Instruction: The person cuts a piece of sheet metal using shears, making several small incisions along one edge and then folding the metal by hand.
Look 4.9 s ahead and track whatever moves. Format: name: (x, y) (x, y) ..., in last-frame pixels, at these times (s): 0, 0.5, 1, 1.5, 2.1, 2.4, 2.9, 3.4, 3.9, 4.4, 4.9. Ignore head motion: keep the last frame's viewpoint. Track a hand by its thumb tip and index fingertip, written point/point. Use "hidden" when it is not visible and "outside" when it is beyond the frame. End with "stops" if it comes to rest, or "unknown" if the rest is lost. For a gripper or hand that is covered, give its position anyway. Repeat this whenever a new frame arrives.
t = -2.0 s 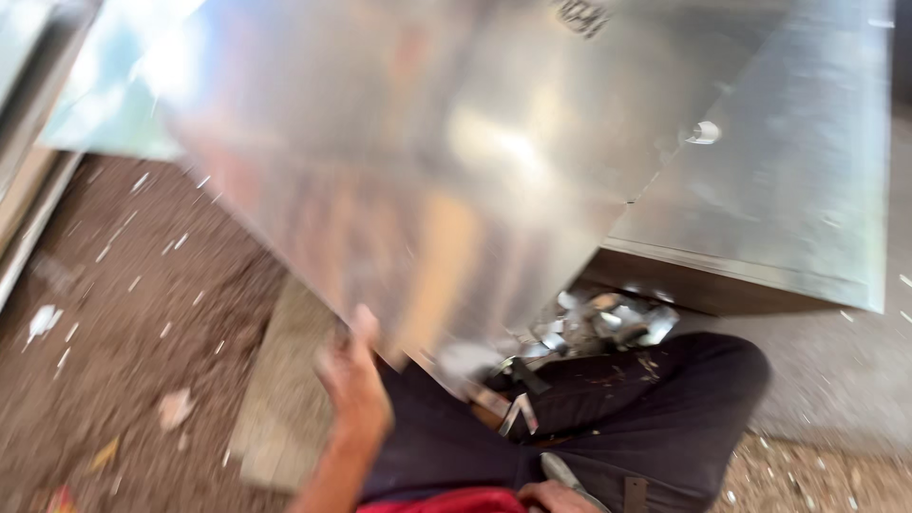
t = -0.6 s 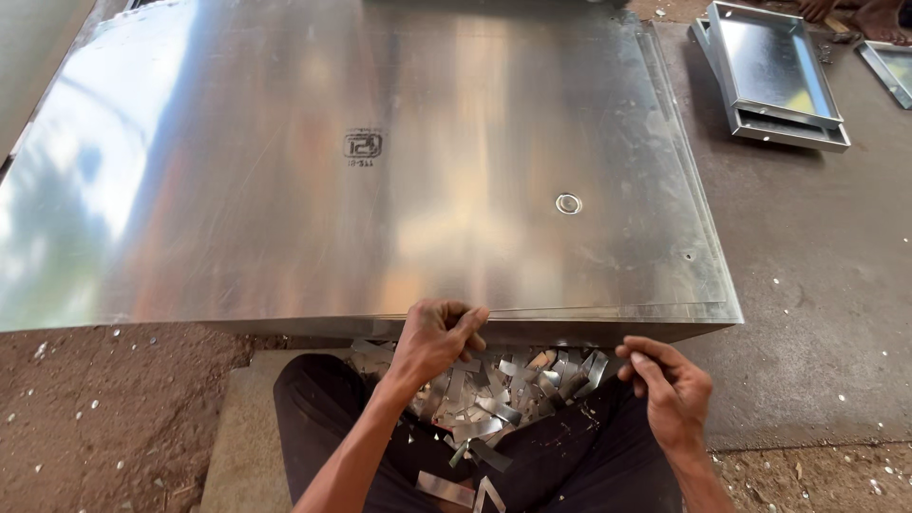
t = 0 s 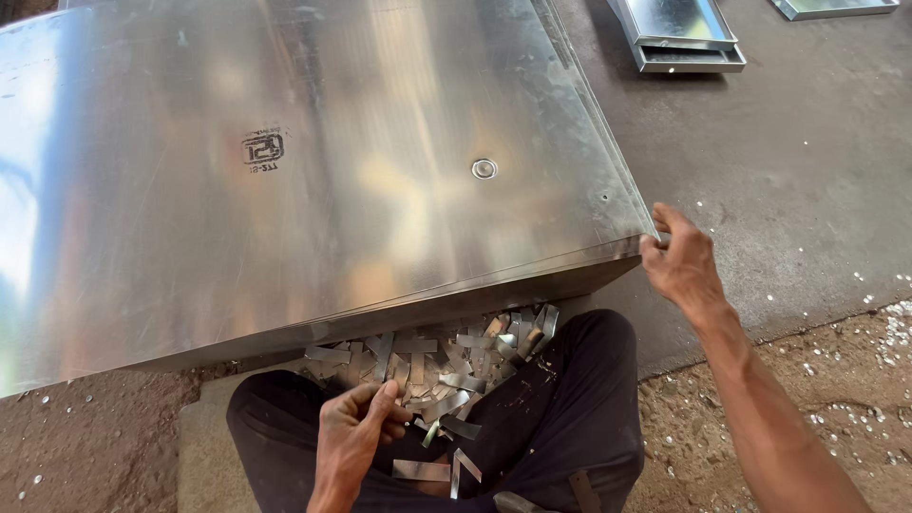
large metal sheet with round dimple: (292, 164) (298, 210) (341, 260) (375, 276) (407, 284) (401, 286) (401, 285) (399, 288) (378, 292) (304, 370) (264, 401)
teal-handled metal shears: (519, 504) (519, 504) (519, 504) (519, 504) (519, 504) (519, 504) (519, 504) (519, 504) (519, 504) (577, 508) (394, 488)
small dark notched marking gauge: (584, 489) (584, 489) (577, 462) (616, 387) (606, 385) (610, 389) (616, 394) (573, 417) (597, 417) stops
left hand: (391, 385)/(402, 394) (379, 387)/(388, 382) (461, 349)/(509, 304) (481, 379)/(528, 331) (496, 373)/(553, 333) (496, 380)/(549, 333) (496, 381)/(548, 338) (501, 385)/(552, 334) (544, 425)/(537, 402) (333, 456)/(327, 433) (377, 498)/(388, 498)
right hand: (646, 237)/(656, 210) (639, 221)/(638, 223) (566, 466)/(578, 454) (636, 407)/(647, 401) (603, 396)/(613, 385) (614, 392)/(616, 396) (613, 400)/(619, 385) (546, 391)/(554, 377) (597, 504)/(606, 467) outside outside/(507, 495)

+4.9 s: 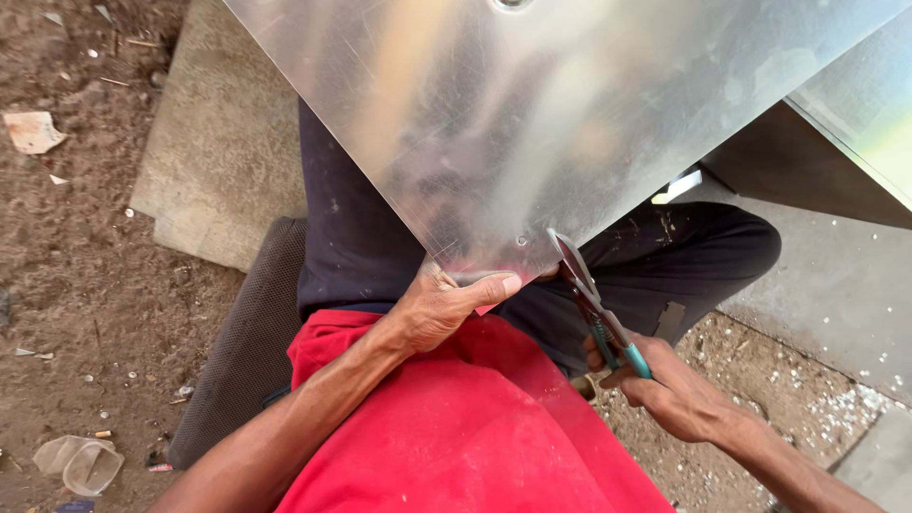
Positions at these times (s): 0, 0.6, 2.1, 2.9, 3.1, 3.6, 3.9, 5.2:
large metal sheet with round dimple: (527, 93) (535, 102) (624, 111) (609, 82) (660, 77) (638, 52) (618, 34) (770, 89)
teal-handled metal shears: (598, 313) (625, 311) (730, 322) (745, 301) (777, 324) (707, 378) (725, 382) (846, 343)
left hand: (512, 283)/(514, 288) (490, 256)/(478, 237) (675, 277)/(667, 261) (673, 274)/(663, 259) (707, 252)/(695, 231) (755, 289)/(733, 262) (681, 293)/(675, 280) (817, 277)/(796, 266)
right hand: (625, 394)/(589, 349) (632, 377)/(632, 375) (597, 373)/(585, 352) (608, 335)/(595, 320) (649, 363)/(639, 353) (603, 414)/(597, 404) (617, 413)/(610, 405) (666, 361)/(658, 337)

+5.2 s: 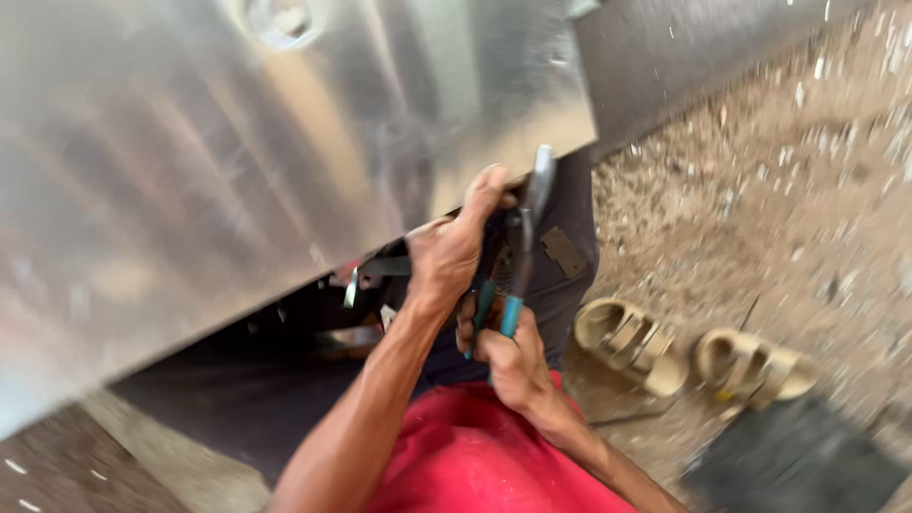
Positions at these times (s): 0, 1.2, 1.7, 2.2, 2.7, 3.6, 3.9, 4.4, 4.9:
large metal sheet with round dimple: (256, 128) (88, 296) (93, 297) (91, 300) (180, 226) (132, 239) (118, 244) (140, 213) (186, 189)
teal-handled metal shears: (517, 252) (374, 329) (354, 341) (484, 343) (476, 316) (445, 342) (425, 295) (483, 241) (463, 259)
left hand: (499, 177)/(501, 165) (220, 409)/(204, 374) (217, 416)/(213, 375) (258, 421)/(263, 381) (409, 257)/(415, 239) (248, 311)/(283, 297) (223, 298)/(279, 276) (288, 268)/(285, 230) (415, 208)/(421, 187)
right hand: (488, 341)/(471, 322) (414, 367)/(434, 352) (396, 371)/(413, 354) (522, 391)/(514, 386) (485, 405)/(470, 381) (478, 426)/(462, 397) (467, 363)/(465, 346) (541, 290)/(555, 286) (446, 363)/(439, 343)

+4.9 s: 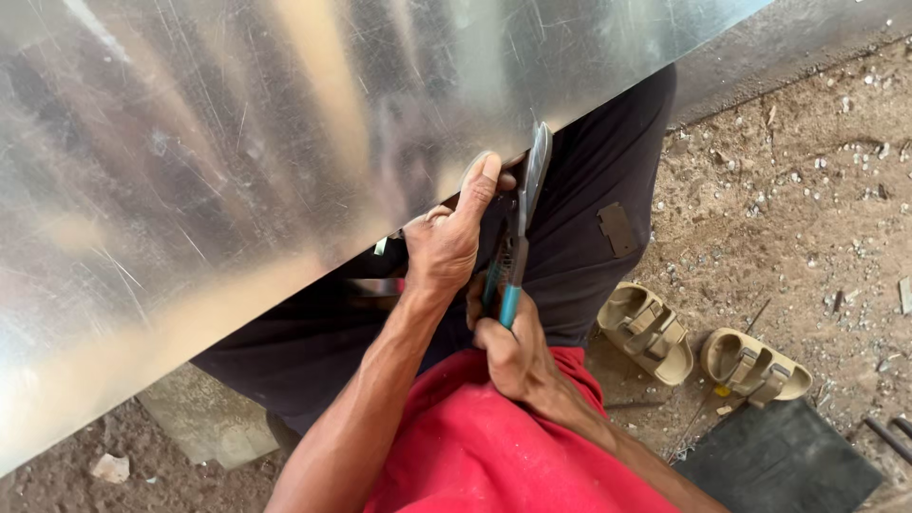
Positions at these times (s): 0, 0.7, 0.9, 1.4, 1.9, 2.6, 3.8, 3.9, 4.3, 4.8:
large metal sheet with round dimple: (271, 128) (219, 143) (205, 158) (199, 164) (109, 252) (107, 262) (124, 249) (132, 245) (74, 260) (158, 218)
teal-handled metal shears: (519, 235) (549, 282) (538, 269) (530, 264) (426, 272) (412, 231) (489, 234) (523, 300) (517, 342) (517, 342)
small dark notched marking gauge: (617, 228) (617, 228) (617, 228) (617, 228) (617, 228) (617, 228) (617, 228) (617, 228) (617, 228) (570, 217)
left hand: (490, 178)/(491, 161) (492, 166)/(496, 154) (474, 202)/(487, 193) outside/(32, 410) (227, 296)/(255, 272) (213, 315)/(235, 288) (351, 181)/(359, 160) (379, 187)/(378, 185) (355, 308)/(314, 271) (120, 429)/(128, 414)
right hand: (493, 332)/(485, 315) (550, 347)/(543, 334) (540, 357)/(534, 348) (528, 337)/(521, 328) (443, 343)/(433, 319) (454, 257)/(460, 256) (527, 279)/(532, 284) (541, 335)/(547, 334) (410, 313)/(393, 266) (507, 232)/(512, 217)

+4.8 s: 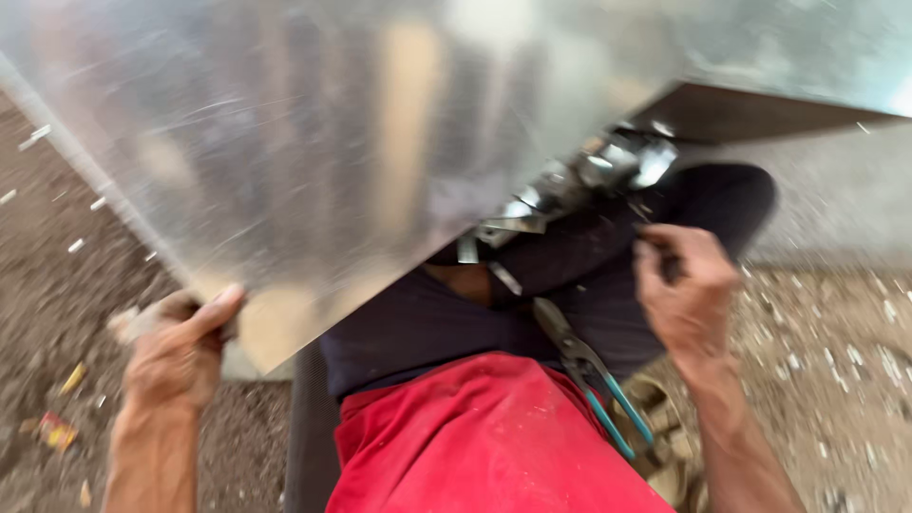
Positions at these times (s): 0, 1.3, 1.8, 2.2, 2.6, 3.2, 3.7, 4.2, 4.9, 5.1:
large metal sheet with round dimple: (342, 121) (433, 37) (434, 54) (440, 53) (471, 50) (602, 85) (663, 120) (540, 101) (397, 80) (399, 80)
teal-handled metal shears: (587, 370) (587, 370) (587, 370) (587, 370) (604, 363) (665, 376) (660, 354) (610, 374) (520, 294) (519, 287)
small dark notched marking gauge: (667, 266) (667, 176) (650, 186) (649, 179) (627, 283) stops
left hand: (232, 292)/(237, 284) (539, 229)/(537, 238) (536, 228)/(535, 234) (534, 229)/(534, 244) (497, 213)/(503, 218) (693, 246)/(687, 255) (730, 265)/(719, 235) (612, 243)/(601, 240) (387, 254)/(397, 253) (385, 248)/(394, 248)
right hand: (640, 247)/(647, 235) (691, 191)/(697, 163) (675, 188)/(673, 177) (668, 214)/(666, 201) (637, 399)/(655, 354) (680, 446)/(657, 414) (680, 416)/(662, 395) (625, 410)/(617, 395) (520, 354)/(517, 331) (528, 343)/(518, 316)

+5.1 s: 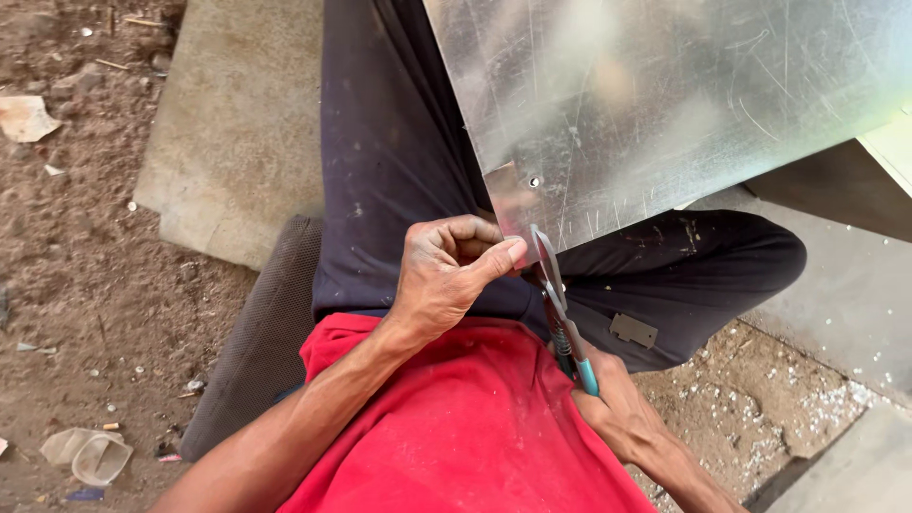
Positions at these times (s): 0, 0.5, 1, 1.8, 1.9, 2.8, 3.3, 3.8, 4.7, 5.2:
large metal sheet with round dimple: (648, 86) (636, 92) (653, 94) (639, 74) (644, 78) outside (596, 22) (716, 144) (742, 192) (708, 143)
teal-handled metal shears: (563, 316) (560, 312) (564, 303) (597, 367) (608, 373) (537, 222) (567, 235) (661, 380) (670, 368) (646, 363)
small rectangular metal offcut: (512, 214) (517, 237) (537, 249) (520, 253) hidden hidden hidden hidden hidden hidden
left hand: (514, 247)/(515, 247) (515, 258)/(512, 259) (528, 276)/(522, 274) (531, 251)/(520, 235) (558, 265)/(538, 262) (398, 172)/(415, 154) (435, 132)/(437, 155) (723, 323)/(713, 310) (742, 337)/(726, 322) (694, 313)/(681, 309)
right hand: (578, 389)/(564, 351) (574, 382)/(565, 367) (576, 373)/(566, 366) (601, 417)/(597, 408) (599, 413)/(594, 402) (584, 284)/(561, 262) (625, 301)/(612, 293) (631, 439)/(609, 394) (631, 400)/(627, 382) (614, 388)/(615, 373)

